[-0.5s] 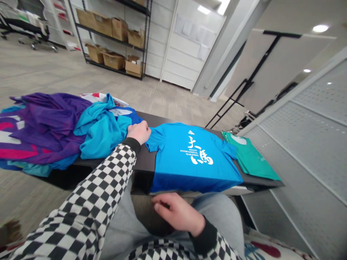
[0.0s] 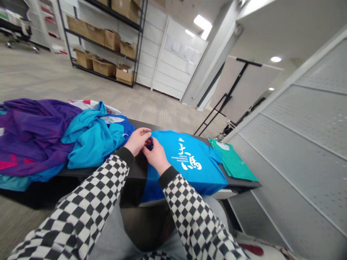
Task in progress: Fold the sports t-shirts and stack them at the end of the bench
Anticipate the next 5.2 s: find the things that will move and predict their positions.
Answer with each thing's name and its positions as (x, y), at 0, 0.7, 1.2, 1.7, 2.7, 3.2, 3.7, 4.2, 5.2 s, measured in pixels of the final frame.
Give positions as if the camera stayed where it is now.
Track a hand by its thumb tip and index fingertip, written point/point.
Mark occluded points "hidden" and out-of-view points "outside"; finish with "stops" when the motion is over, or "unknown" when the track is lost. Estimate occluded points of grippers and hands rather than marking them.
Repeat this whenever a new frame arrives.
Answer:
bright blue sports t-shirt with white print: (184, 163) (188, 165) stops
left hand: (153, 132)/(151, 130) (158, 149)/(160, 149) (157, 150)/(159, 150) (171, 134)/(173, 132) (172, 131)/(171, 132) (171, 131)/(170, 132) (192, 158)/(190, 155) (196, 153)/(197, 152) (197, 146)/(195, 148)
right hand: (144, 145)/(147, 141) (200, 145)/(201, 147) (201, 159)/(205, 152) (178, 186)/(178, 190) (190, 187)/(191, 187) (186, 189)/(186, 192) (186, 185)/(186, 193) (183, 185)/(184, 194) (182, 186)/(179, 194)

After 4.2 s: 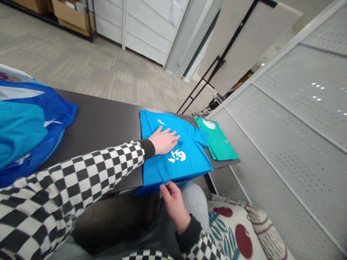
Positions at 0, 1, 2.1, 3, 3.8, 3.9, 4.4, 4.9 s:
left hand: (178, 141)/(180, 137) (180, 130)/(178, 132) (185, 148)/(188, 142) (181, 143)/(183, 135) (183, 149)/(184, 138) (183, 149)/(184, 138) (173, 127)/(176, 123) (162, 132)/(160, 121)
right hand: (161, 184)/(163, 192) (160, 186)/(157, 192) (159, 187)/(152, 189) (158, 187)/(151, 191) (158, 190)/(156, 194) (162, 200)/(164, 199) (207, 141)/(209, 147) (206, 129)/(206, 133)

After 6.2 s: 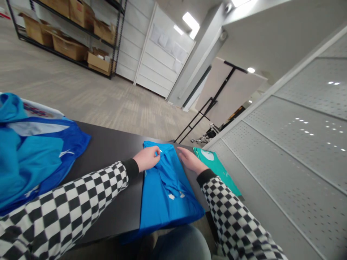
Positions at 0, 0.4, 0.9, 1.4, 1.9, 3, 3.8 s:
bright blue sports t-shirt with white print: (168, 191) (165, 194) (161, 195) (152, 198) (141, 188) (149, 179) (150, 185)
left hand: (159, 156)/(159, 156) (160, 149)/(159, 151) (150, 160)/(149, 161) (168, 185)/(173, 174) (150, 166)/(155, 157) (187, 236)/(190, 237) (175, 225)/(164, 237)
right hand: (179, 154)/(175, 148) (172, 149)/(170, 148) (176, 148)/(174, 148) (175, 147)/(173, 147) (177, 148)/(176, 143) (192, 219)/(192, 215) outside

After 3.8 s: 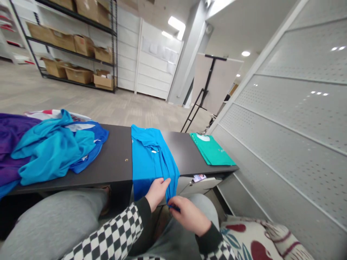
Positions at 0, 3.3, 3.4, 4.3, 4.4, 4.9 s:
bright blue sports t-shirt with white print: (155, 160) (154, 170) (155, 175) (155, 185) (155, 185) (155, 176)
left hand: (172, 176)/(167, 187) (139, 216)/(137, 218) (137, 218)/(136, 220) (110, 257)/(127, 247) (110, 253)/(127, 244) (137, 257)/(143, 243)
right hand: (172, 211)/(167, 209) (162, 208)/(161, 204) (167, 211)/(165, 210) (191, 236)/(180, 233) (190, 236)/(181, 232) (186, 233)/(178, 229)

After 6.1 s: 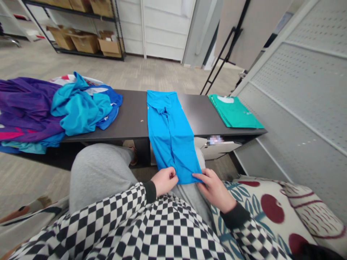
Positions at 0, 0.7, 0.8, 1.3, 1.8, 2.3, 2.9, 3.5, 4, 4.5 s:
bright blue sports t-shirt with white print: (171, 136) (172, 136) (172, 133) (172, 111) (167, 117) (167, 116) (165, 117) (165, 118) (166, 115) (164, 105)
left hand: (177, 178)/(174, 179) (170, 179)/(177, 178) (163, 175)/(175, 170) (161, 98)/(172, 95) (155, 92)/(158, 88) (153, 89)/(153, 85) (159, 107)/(158, 97) (158, 112)/(157, 99) (155, 130)/(159, 115) (152, 135)/(156, 122)
right hand: (200, 181)/(192, 176) (202, 178)/(197, 175) (203, 176)/(199, 174) (192, 97)/(192, 100) (173, 94)/(176, 95) (175, 91)/(176, 93) (175, 92)/(175, 92) (176, 90)/(178, 93) (178, 89)/(178, 91) (182, 130)/(178, 119)

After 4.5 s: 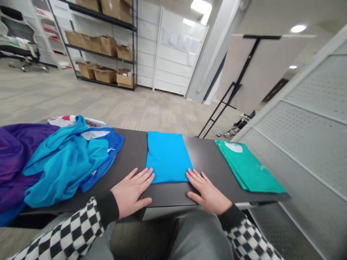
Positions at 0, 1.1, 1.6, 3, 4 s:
bright blue sports t-shirt with white print: (168, 157) (159, 228) (153, 189) (192, 161) (194, 168)
left hand: (150, 199)/(156, 177) (130, 172)/(137, 164) (150, 145)/(149, 146) (138, 147)/(138, 138) (204, 206)/(207, 200)
right hand: (188, 193)/(183, 175) (207, 188)/(202, 187) (185, 156)/(182, 155) (209, 159)/(211, 159) (230, 201)/(217, 182)

